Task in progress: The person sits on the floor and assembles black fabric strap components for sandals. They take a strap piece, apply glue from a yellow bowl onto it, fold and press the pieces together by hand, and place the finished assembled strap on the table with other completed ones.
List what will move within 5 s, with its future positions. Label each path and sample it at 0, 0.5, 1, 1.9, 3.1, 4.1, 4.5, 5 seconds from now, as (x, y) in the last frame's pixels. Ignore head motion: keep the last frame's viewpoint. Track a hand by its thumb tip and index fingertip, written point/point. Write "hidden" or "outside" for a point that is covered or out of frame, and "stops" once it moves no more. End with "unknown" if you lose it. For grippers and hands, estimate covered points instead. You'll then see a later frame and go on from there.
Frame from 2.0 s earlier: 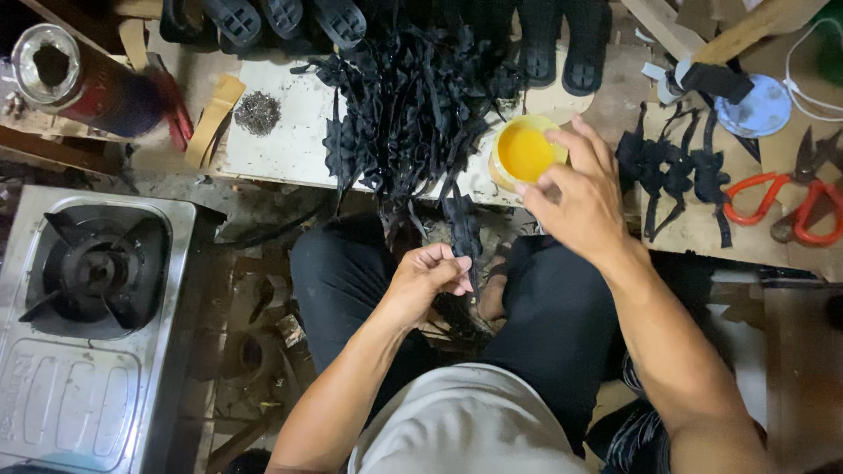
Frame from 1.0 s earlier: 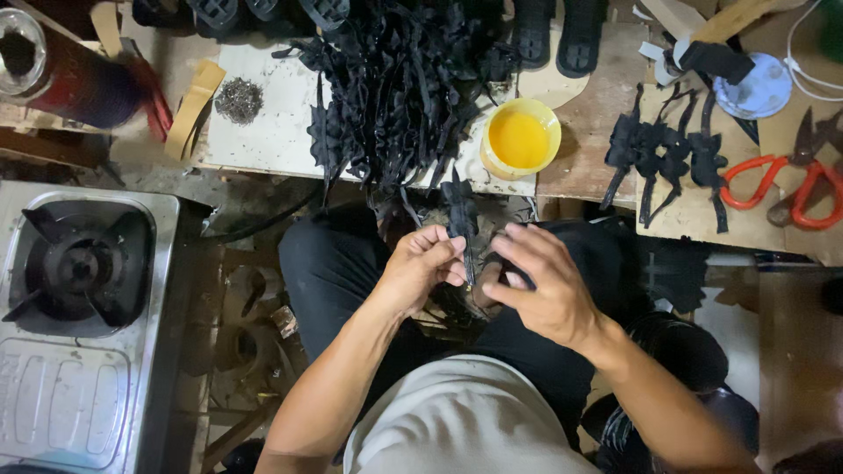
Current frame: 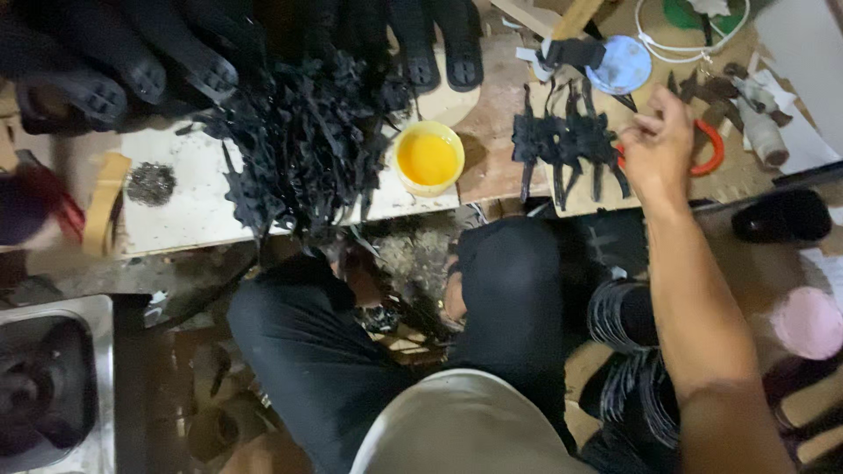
black fabric sandal strap: (248, 198) (248, 198) (248, 198) (364, 291) (386, 331) (384, 331) (385, 327) (392, 336)
right hand: (621, 125)/(652, 85) (433, 229)/(427, 195) (279, 248)/(243, 238) (386, 331)/(367, 321) (399, 285)/(399, 228) (438, 198)/(440, 154) (445, 230)/(441, 223) (423, 276)/(396, 271)

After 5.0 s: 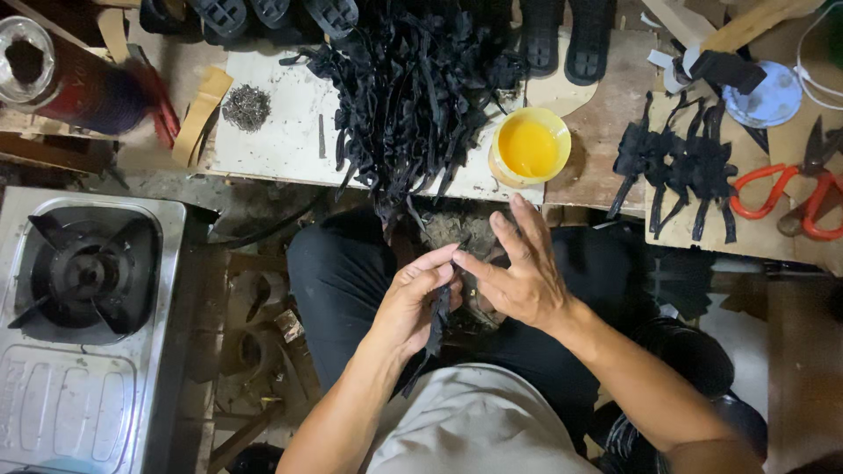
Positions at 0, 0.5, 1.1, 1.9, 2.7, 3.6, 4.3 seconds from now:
black fabric sandal strap: (437, 320) (438, 325) (477, 248) (458, 245) (470, 249) (503, 275) (691, 165)
left hand: (446, 267)/(459, 247) (449, 279)/(458, 247) (462, 288)/(470, 280) (460, 266)/(468, 265) (469, 257)/(477, 261) (499, 315)/(505, 319) (464, 294)/(471, 282)
right hand: (479, 268)/(458, 257) (498, 251)/(478, 232) (484, 249)/(511, 185) (525, 185)/(543, 178) (510, 293)/(480, 281) (519, 281)/(533, 231) (692, 185)/(721, 156)

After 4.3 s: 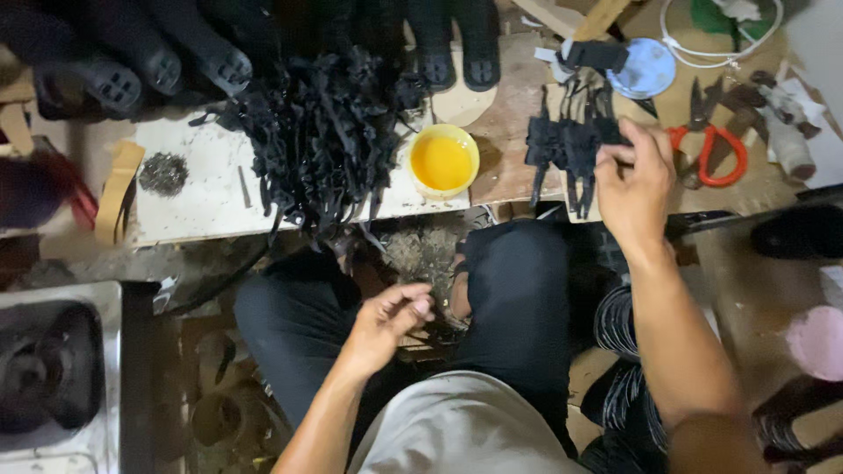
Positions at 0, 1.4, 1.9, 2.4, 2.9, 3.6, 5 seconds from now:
black fabric sandal strap: hidden (373, 222) (436, 296) (412, 307) (406, 323) (415, 337) (433, 256)
left hand: (424, 305)/(430, 291) (370, 261)/(365, 263) (415, 262)/(417, 252) (395, 270)/(400, 263) (396, 277)/(403, 265) (412, 285)/(419, 262) (428, 293)/(432, 286)
right hand: (607, 157)/(624, 126) (452, 256)/(460, 201) (421, 290)/(431, 219) (437, 207)/(445, 171) (456, 223)/(458, 211) (443, 269)/(417, 267) (438, 265)/(450, 203)

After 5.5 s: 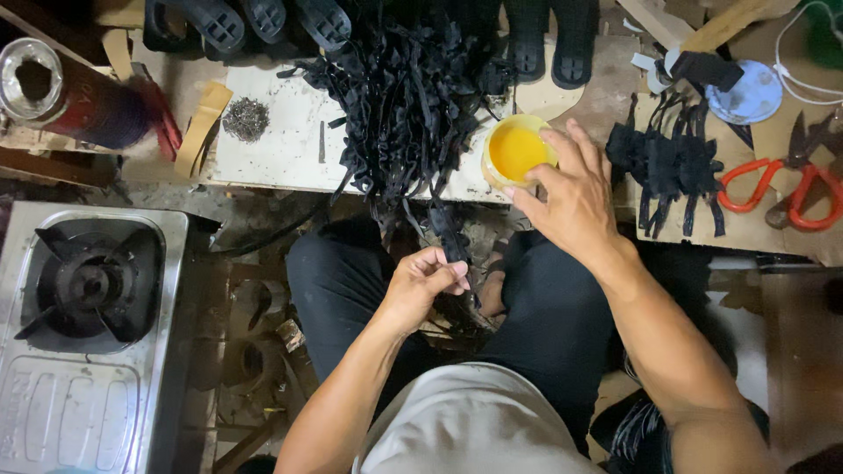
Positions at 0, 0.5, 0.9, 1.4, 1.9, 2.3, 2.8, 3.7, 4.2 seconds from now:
black fabric sandal strap: (450, 234) (449, 229) (451, 230) (479, 243) (695, 178) (718, 167) stops
orange-handled scissors: (789, 172) (789, 172) (789, 172) (789, 172) (789, 172) (789, 172) (787, 178) (802, 162) (802, 162)
left hand: (460, 266)/(453, 277) (462, 255)/(457, 264) (462, 255)/(460, 264) (481, 282)/(481, 288) (463, 298)/(469, 291) (446, 289)/(452, 285) (410, 268)/(417, 262) (331, 146)/(336, 149) (320, 100)/(335, 70)
right hand: (516, 191)/(533, 173) (499, 286)/(471, 274) (502, 291)/(478, 285) (504, 268)/(505, 236) (687, 207)/(732, 173) (737, 184)/(776, 150) (736, 197)/(762, 171) (726, 206)/(742, 188) (645, 251)/(658, 226)

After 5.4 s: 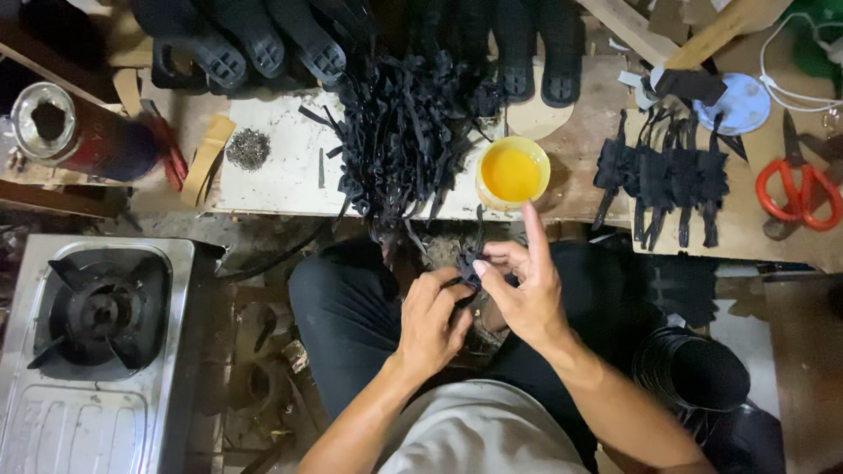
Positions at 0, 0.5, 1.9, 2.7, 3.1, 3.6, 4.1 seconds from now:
black fabric sandal strap: (468, 274) (475, 311) (453, 328) (459, 326) (467, 328) (460, 340) (457, 294)
left hand: (469, 310)/(466, 289) (457, 273)/(458, 271) (440, 296)/(446, 284) (446, 290)/(458, 273) (456, 293)/(466, 272) (450, 312)/(468, 280) (438, 272)/(443, 244)
right hand: (478, 269)/(527, 204) (475, 294)/(496, 233) (496, 213)/(513, 170) (508, 267)/(501, 250) (487, 288)/(464, 280) (504, 271)/(483, 262) (469, 315)/(474, 256)

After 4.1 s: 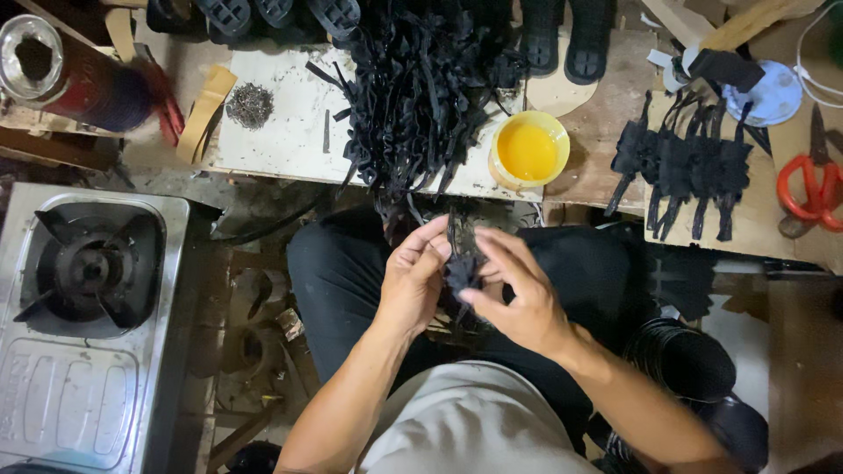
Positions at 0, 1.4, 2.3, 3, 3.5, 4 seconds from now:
black fabric sandal strap: (460, 273) (424, 228) (411, 231) (423, 223) (434, 224) (425, 220)
left hand: (442, 249)/(448, 221) (445, 247)/(444, 242) (435, 246)/(433, 245) (446, 240)/(445, 233) (454, 244)/(456, 235) (447, 238)/(453, 234)
right hand: (471, 295)/(481, 235) (465, 284)/(476, 237) (503, 218)/(516, 184) (497, 280)/(485, 261) (495, 279)/(466, 273) (493, 282)/(478, 281)

